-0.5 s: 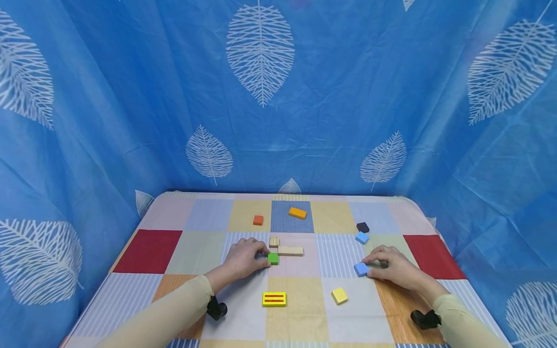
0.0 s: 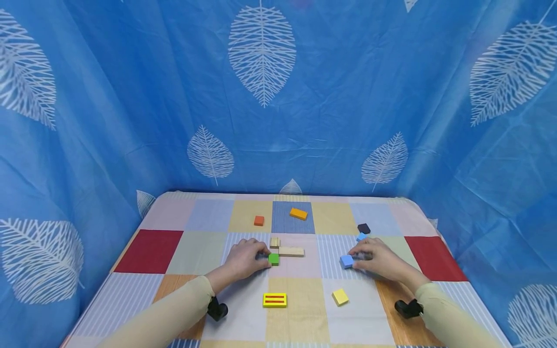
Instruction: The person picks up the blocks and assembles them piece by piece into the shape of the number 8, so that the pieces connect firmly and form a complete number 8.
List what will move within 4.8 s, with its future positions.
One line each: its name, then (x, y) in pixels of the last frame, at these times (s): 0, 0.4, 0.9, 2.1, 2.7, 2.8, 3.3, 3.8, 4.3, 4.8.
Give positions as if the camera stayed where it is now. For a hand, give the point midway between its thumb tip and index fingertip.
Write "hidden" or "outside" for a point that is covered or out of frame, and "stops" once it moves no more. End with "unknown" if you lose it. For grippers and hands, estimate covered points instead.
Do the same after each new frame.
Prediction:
periwinkle blue square block: (346, 261) (330, 253) (319, 246) (308, 243) stops
right hand: (353, 262) (337, 253) (325, 247) (314, 245) stops

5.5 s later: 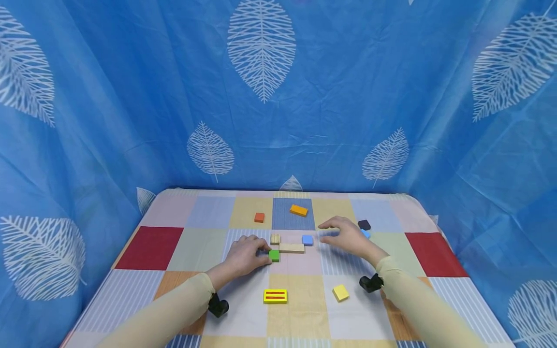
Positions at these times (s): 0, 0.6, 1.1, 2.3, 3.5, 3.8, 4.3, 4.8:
right hand: (322, 235) (330, 243) (336, 259) (343, 293) stops

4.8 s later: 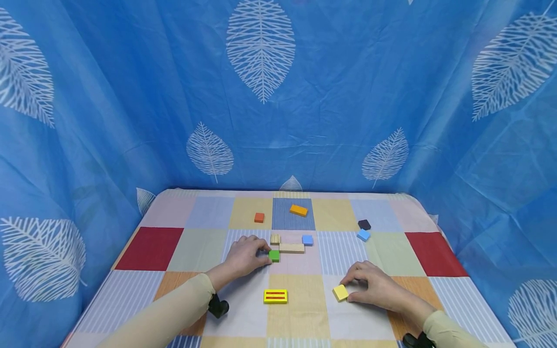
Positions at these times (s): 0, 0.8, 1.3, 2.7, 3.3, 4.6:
yellow square block: (340, 293) (340, 291) (333, 277) (312, 260) (311, 258) hidden
right hand: (345, 294) (345, 293) (338, 279) (318, 263) (316, 261) unknown

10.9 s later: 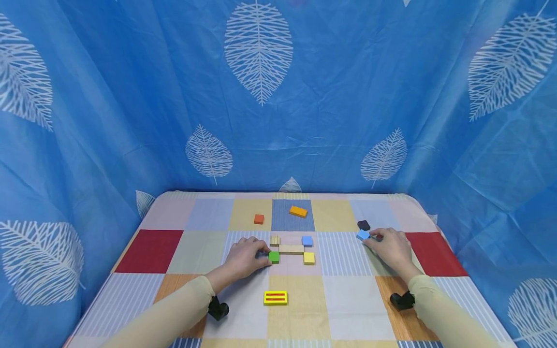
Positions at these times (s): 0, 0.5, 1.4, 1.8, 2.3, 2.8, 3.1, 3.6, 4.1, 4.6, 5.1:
light blue square block: (363, 235) (363, 235) (363, 235) (363, 235) (362, 235) (360, 235) (353, 237) (341, 242) (330, 249) (324, 255) (319, 260)
right hand: (371, 239) (370, 240) (370, 240) (371, 241) (370, 240) (368, 239) (361, 240) (349, 246) (338, 253) (331, 259) (326, 265)

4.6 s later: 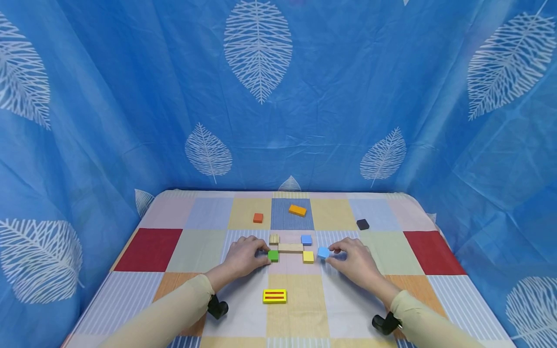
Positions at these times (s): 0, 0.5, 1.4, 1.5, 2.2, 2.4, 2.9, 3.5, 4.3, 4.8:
light blue square block: (323, 253) (318, 259) (310, 270) stops
right hand: (330, 258) (325, 263) (317, 274) stops

